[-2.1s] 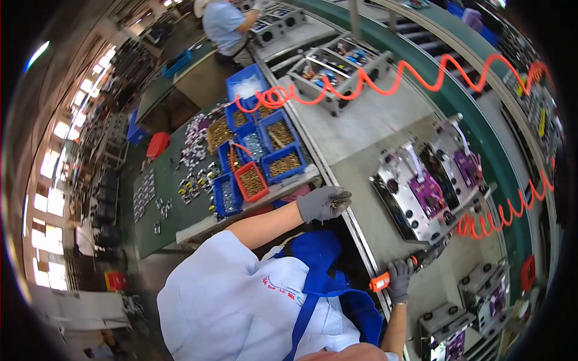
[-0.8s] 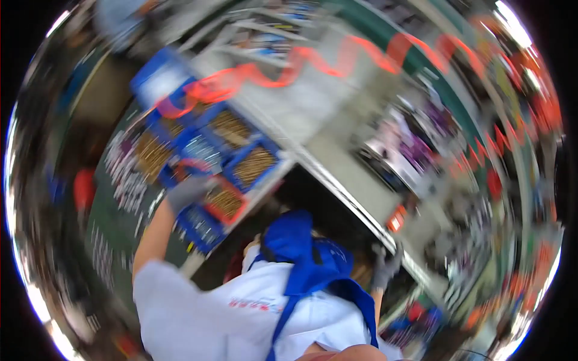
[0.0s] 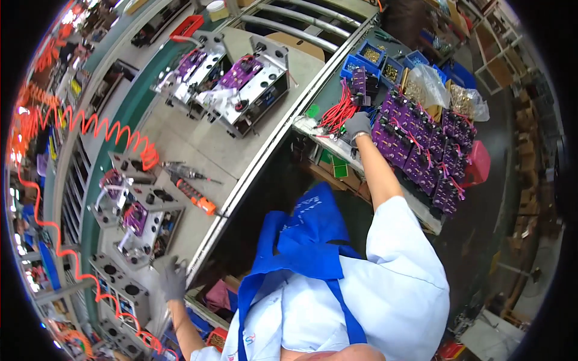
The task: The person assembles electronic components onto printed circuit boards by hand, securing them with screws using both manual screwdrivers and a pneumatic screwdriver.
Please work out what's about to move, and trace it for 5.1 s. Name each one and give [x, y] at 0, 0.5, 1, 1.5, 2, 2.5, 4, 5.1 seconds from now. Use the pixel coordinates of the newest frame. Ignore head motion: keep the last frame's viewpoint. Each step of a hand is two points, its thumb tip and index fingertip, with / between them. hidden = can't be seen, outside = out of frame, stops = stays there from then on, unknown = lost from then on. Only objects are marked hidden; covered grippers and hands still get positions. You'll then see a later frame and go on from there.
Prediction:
red wire with terminals: hidden hidden [334, 97] [324, 97] [346, 91] [259, 116] [114, 175] hidden
red wire with terminals: hidden hidden hidden [323, 94] [343, 89] [259, 112] [94, 203] [92, 204]
blue wire with terminals: hidden hidden [367, 127] [384, 112] [357, 111] [272, 144] [112, 173] [114, 175]
blue wire with terminals: hidden hidden hidden [390, 108] [359, 110] [274, 144] [111, 199] hidden
left hand: [184, 263]/[175, 257] [326, 126]/[320, 119] [336, 113]/[330, 112] [330, 107]/[325, 110] [346, 111]/[349, 111] [264, 150]/[266, 149] [98, 198]/[100, 192] [95, 203]/[94, 194]
right hand: [351, 118]/[365, 117] [359, 118]/[362, 120] [367, 117]/[371, 121] [385, 115]/[381, 114] [351, 121]/[348, 119] [264, 138]/[264, 144] [121, 177]/[121, 172] [123, 182]/[128, 178]

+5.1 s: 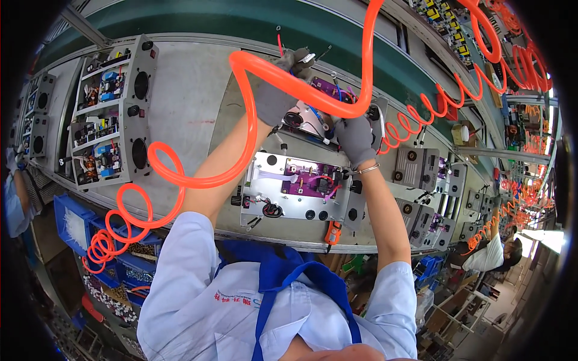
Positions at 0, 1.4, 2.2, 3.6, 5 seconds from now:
red wire with terminals: [281, 47] [302, 233] [313, 213] hidden hidden
blue wire with terminals: [339, 91] [325, 127] stops
blue wire with terminals: hidden [375, 242] [369, 255] [320, 178] [302, 171]
white ribbon cable: [275, 176] [275, 176] [275, 176] [275, 176] [282, 155]
left hand: [287, 55]/[304, 53] [303, 205]/[307, 196] [313, 188]/[315, 181] [312, 178]/[315, 176] [282, 158]/[279, 142]
right hand: [335, 114]/[341, 121] [371, 243]/[367, 243] [366, 256]/[361, 254] [318, 198]/[320, 192] [304, 185]/[309, 184]

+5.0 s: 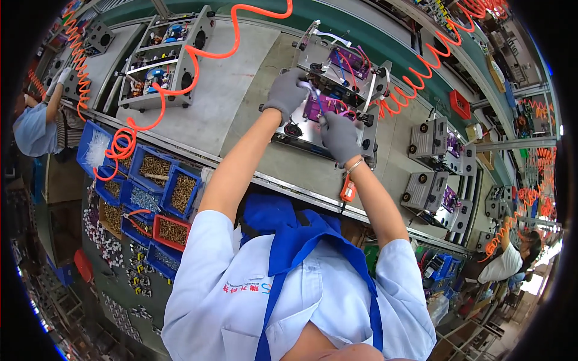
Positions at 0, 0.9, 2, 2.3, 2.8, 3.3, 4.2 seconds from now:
silver pneumatic screwdriver: [373, 150] [373, 150] [373, 150] [373, 150] [373, 150] [379, 144] [427, 133]
red wire with terminals: hidden [340, 107] [337, 121] stops
blue wire with terminals: [322, 106] [337, 113] [331, 117] [316, 123] stops
white ribbon cable: [306, 87] [309, 76] [307, 71] [309, 72] [304, 97] stops
left hand: [306, 87]/[304, 77] [308, 82]/[308, 82] [307, 79]/[307, 79] [307, 81]/[307, 79] [299, 100]/[294, 79] [195, 187]/[166, 171] [122, 210]/[120, 206]
right hand: [322, 118]/[327, 121] [330, 124]/[334, 128] [329, 129]/[334, 134] [322, 132]/[328, 135] [330, 143]/[334, 136] [367, 143]/[371, 136] [469, 123]/[467, 119]

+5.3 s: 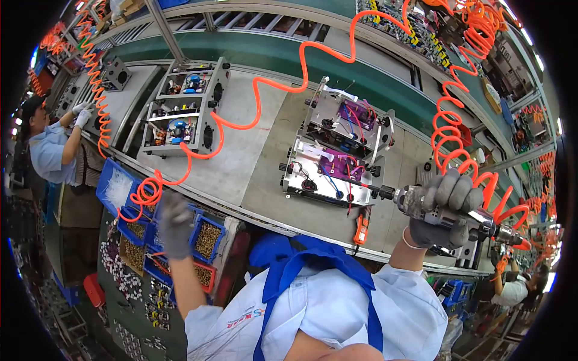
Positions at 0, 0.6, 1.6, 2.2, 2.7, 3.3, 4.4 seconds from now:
silver pneumatic screwdriver: [435, 206] [454, 181] [437, 122] [397, 92] [387, 83] [370, 60] [422, 115]
left hand: [172, 209]/[170, 192] [352, 148]/[360, 158] [343, 112]/[332, 115] [351, 111]/[343, 111] [350, 115]/[343, 118] [355, 120]/[345, 119] [345, 117]/[351, 122]
right hand: [463, 229]/[463, 212] [470, 189]/[462, 187] [450, 126]/[448, 122] [390, 87]/[395, 80] [378, 77]/[381, 70] [359, 55]/[360, 53] [431, 114]/[431, 99]

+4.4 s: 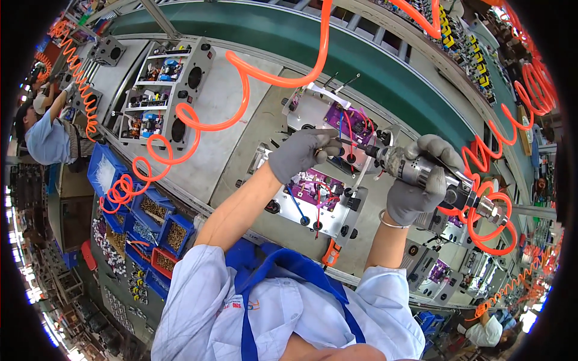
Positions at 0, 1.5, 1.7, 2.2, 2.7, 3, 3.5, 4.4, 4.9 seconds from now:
silver pneumatic screwdriver: [423, 175] [431, 168] [422, 150] [394, 128] [378, 94] [372, 90] [411, 150] [386, 271] [388, 244]
blue wire with terminals: [340, 129] [335, 141] [335, 142] [338, 160] [339, 155] [339, 151] [340, 146] stops
left hand: [327, 129]/[336, 135] [340, 125]/[332, 128] [337, 129]/[329, 133] [340, 134]/[333, 136] [348, 145]/[341, 145] [346, 144]/[340, 144] [324, 143]/[333, 140] [292, 209]/[304, 213] [296, 200]/[309, 206]
right hand: [438, 177]/[447, 148] [447, 170]/[455, 153] [425, 144]/[433, 130] [391, 115]/[400, 105] [358, 85]/[363, 73] [351, 82]/[353, 72] [399, 136]/[407, 122] [406, 282]/[420, 257] [409, 246]/[418, 219]

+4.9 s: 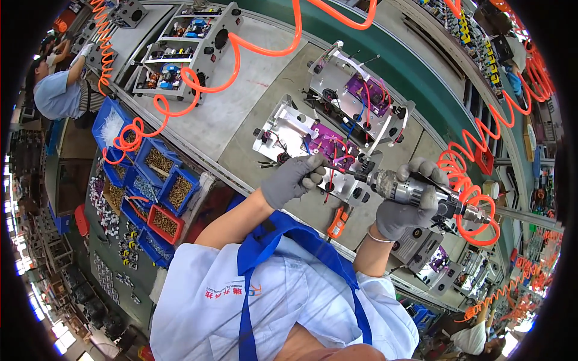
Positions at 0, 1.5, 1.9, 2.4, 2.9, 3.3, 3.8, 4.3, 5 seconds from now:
silver pneumatic screwdriver: [411, 192] [368, 145] [352, 114] [340, 104] [402, 214] [397, 234] [397, 226] [403, 228] [407, 226]
red wire with terminals: [334, 162] [326, 169] [329, 173] [329, 170] [328, 166] stops
blue wire with terminals: [306, 147] [306, 147] [306, 147] [306, 147] [306, 147] [306, 147] [306, 147] [306, 147] [314, 164]
left hand: [315, 154]/[326, 165] [326, 151]/[320, 158] [329, 154]/[323, 154] [328, 156]/[324, 153] [317, 161]/[320, 170] [312, 173]/[321, 176] [310, 174]/[319, 182] [321, 170]/[322, 181] [318, 170]/[314, 172]
right hand: [432, 194]/[438, 170] [358, 134]/[371, 117] [333, 106]/[341, 91] [324, 109]/[332, 91] [404, 215]/[415, 185] [408, 242]/[422, 216] [414, 230]/[425, 208] [424, 233]/[434, 213] [423, 232]/[435, 210]

